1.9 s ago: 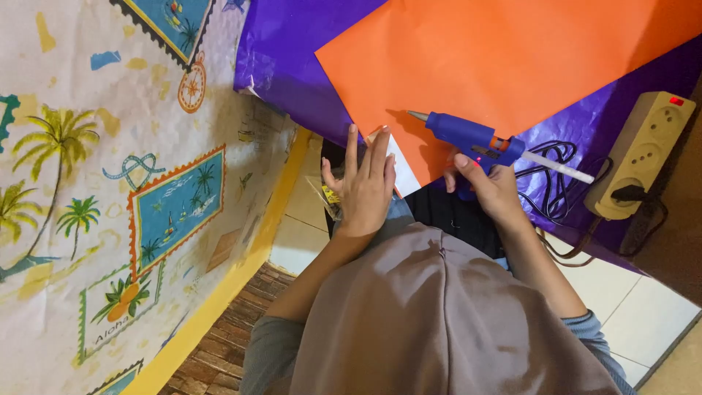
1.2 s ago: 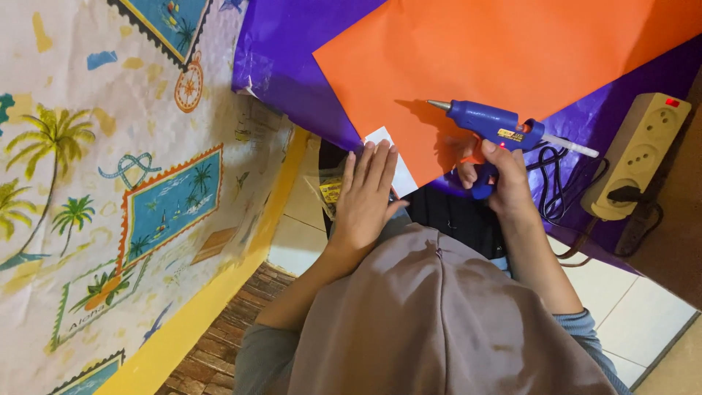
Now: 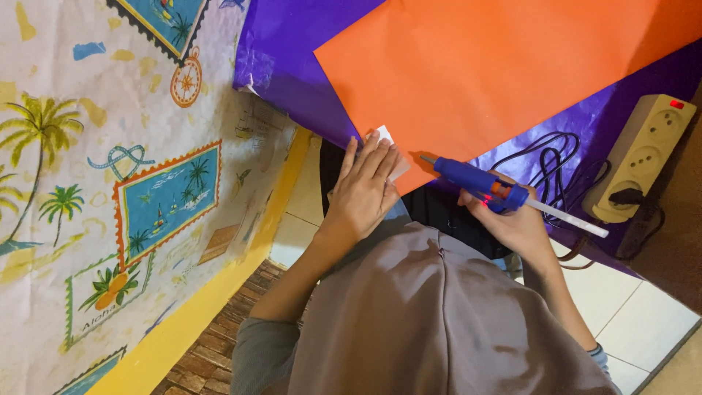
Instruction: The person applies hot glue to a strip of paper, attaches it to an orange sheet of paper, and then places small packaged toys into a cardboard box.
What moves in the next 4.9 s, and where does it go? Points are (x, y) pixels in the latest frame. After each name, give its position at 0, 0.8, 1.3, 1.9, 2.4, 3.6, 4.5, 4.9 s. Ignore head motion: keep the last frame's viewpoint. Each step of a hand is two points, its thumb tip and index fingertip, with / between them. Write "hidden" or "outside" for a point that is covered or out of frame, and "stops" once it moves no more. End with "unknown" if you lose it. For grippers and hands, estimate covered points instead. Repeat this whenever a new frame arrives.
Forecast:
blue hot glue gun: (478, 182) (440, 176) (435, 174) (436, 175) (438, 177) (430, 168) (460, 176) (486, 178)
white paper strip: (392, 154) (382, 143) (383, 144) (383, 144) (383, 143) (380, 142) (382, 142) (388, 153)
left hand: (391, 180)/(397, 145) (372, 148)/(392, 143) (373, 140)/(389, 150) (374, 146)/(390, 150) (375, 146)/(388, 146) (370, 144)/(385, 140) (377, 166)/(387, 139) (397, 184)/(388, 146)
right hand: (459, 197)/(468, 196) (431, 192)/(444, 187) (429, 190)/(443, 189) (430, 190)/(444, 189) (433, 191)/(445, 189) (430, 187)/(442, 175) (468, 201)/(474, 181) (491, 200)/(501, 181)

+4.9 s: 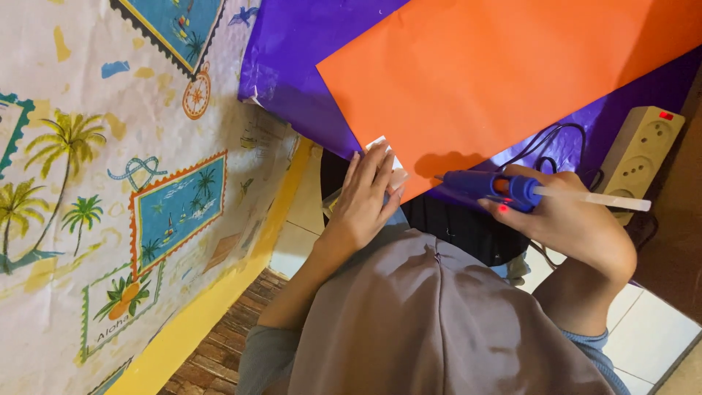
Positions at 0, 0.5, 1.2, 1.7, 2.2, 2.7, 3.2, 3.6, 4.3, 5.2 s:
blue hot glue gun: (487, 187) (487, 186) (488, 181) (488, 177) (480, 187) (451, 195) (490, 185) (484, 125) (478, 117) (476, 118)
white paper strip: (391, 162) (395, 169) (397, 170) (395, 171) (386, 155) (385, 153) (393, 171) (401, 177) (402, 173) (395, 168)
left hand: (400, 192)/(391, 155) (404, 195)/(388, 154) (398, 194)/(392, 159) (399, 205)/(392, 160) (402, 180)/(398, 173) (392, 171)/(394, 169) (387, 171)/(383, 146) (401, 172)/(395, 142) (401, 172)/(395, 141) (376, 184)/(372, 153)
right hand: (491, 207)/(501, 189) (490, 209)/(502, 184) (487, 202)/(503, 183) (484, 199)/(504, 191) (462, 209)/(473, 193) (444, 210)/(452, 197) (471, 200)/(482, 185) (461, 132)/(461, 131) (455, 117)/(462, 129) (453, 126)/(464, 130)

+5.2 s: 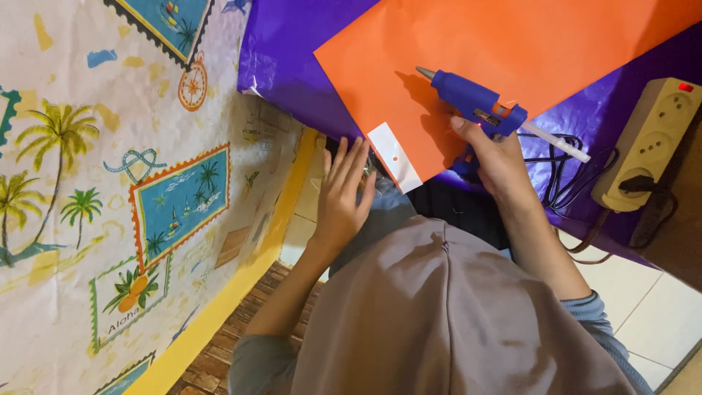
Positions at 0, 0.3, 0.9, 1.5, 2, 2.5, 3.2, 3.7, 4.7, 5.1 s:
blue hot glue gun: (476, 102) (500, 127) (489, 191) (458, 192) (447, 185) (447, 185) (445, 187) (441, 183) (477, 180) (478, 181)
white paper strip: (394, 158) (394, 156) (391, 157) (386, 145) (386, 143) (386, 143) (387, 141) (387, 142) (386, 147) (389, 149)
left hand: (375, 175)/(369, 142) (396, 187)/(402, 158) (395, 181)/(399, 160) (390, 165)/(392, 157) (389, 161)/(389, 157) (390, 160)/(389, 156) (395, 166)/(394, 158) (399, 173)/(401, 153) (400, 181)/(397, 155) (407, 187)/(404, 159)
right hand: (453, 111)/(464, 115) (454, 137)/(467, 131) (474, 206)/(481, 203) (452, 203)/(461, 197) (443, 198)/(453, 189) (443, 199)/(452, 190) (443, 202)/(453, 191) (449, 203)/(457, 184) (474, 197)/(485, 185) (474, 199)/(485, 181)

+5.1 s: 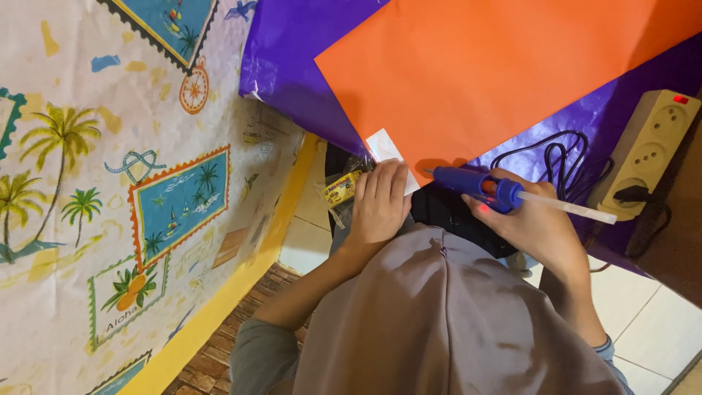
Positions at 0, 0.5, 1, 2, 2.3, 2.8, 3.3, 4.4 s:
blue hot glue gun: (476, 187) (479, 189) (470, 202) (447, 194) (447, 194) (446, 193) (446, 194) (448, 200)
left hand: (406, 192)/(403, 164) (402, 192)/(405, 164) (403, 182)/(403, 170) (395, 164)/(396, 154) stops
right hand: (472, 204)/(483, 187) (473, 205)/(484, 198) (464, 217)/(476, 208) (445, 210)/(454, 197) (444, 209)/(453, 198) (443, 207)/(455, 198) (445, 209)/(456, 200) (447, 216)/(462, 207)

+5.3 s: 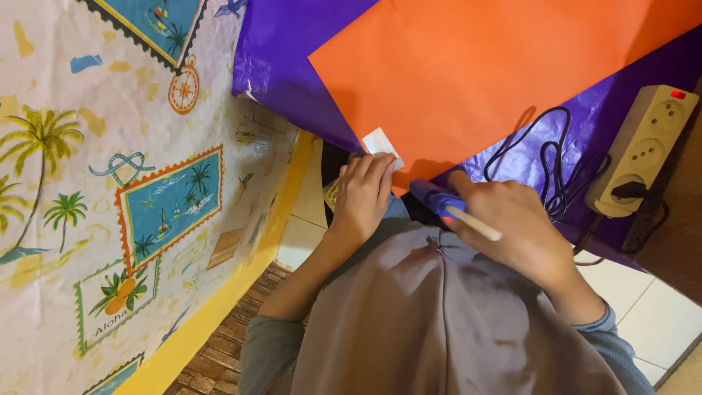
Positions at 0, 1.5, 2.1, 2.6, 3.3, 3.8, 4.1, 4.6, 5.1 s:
blue hot glue gun: (437, 201) (479, 166) (479, 168) (481, 171) (482, 188) (459, 199) stops
left hand: (396, 167)/(394, 158) (410, 178)/(405, 167) (403, 177)/(404, 162) (407, 185)/(405, 165) (411, 180)/(407, 176) (406, 172)/(402, 170) stops
right hand: (458, 224)/(462, 198) (460, 175)/(469, 179) (463, 177)/(467, 179) (462, 177)/(469, 183) (469, 201)/(477, 198) (457, 213)/(467, 206) stops

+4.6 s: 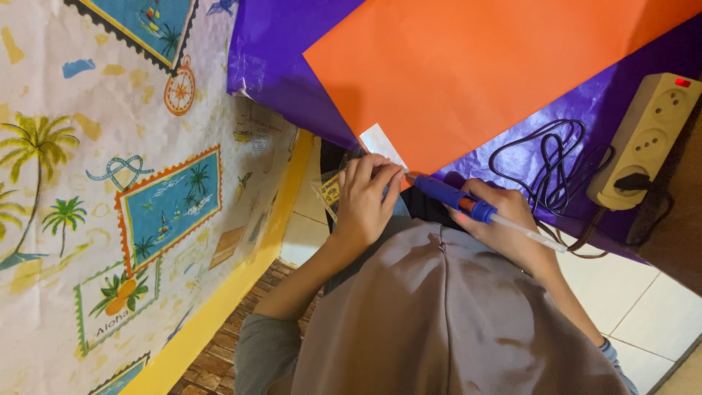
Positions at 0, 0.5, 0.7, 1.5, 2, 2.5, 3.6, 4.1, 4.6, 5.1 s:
blue hot glue gun: (453, 197) (454, 200) (454, 201) (456, 204) (456, 206) (467, 200) (478, 192) stops
left hand: (405, 175)/(399, 171) (406, 175)/(398, 172) (407, 176)/(400, 172) (407, 177)/(399, 172) (407, 178)/(400, 173) (405, 182)/(401, 176) (414, 186)/(401, 172) (414, 182)/(414, 176) (412, 181)/(410, 178) (414, 181)/(407, 174)
right hand: (454, 213)/(465, 203) (455, 212)/(466, 205) (455, 214)/(467, 207) (458, 220)/(471, 212) (458, 223)/(472, 215) (466, 220)/(479, 208) (470, 202)/(486, 203) (473, 201)/(487, 201) (472, 203)/(485, 204) (468, 200)/(475, 187)

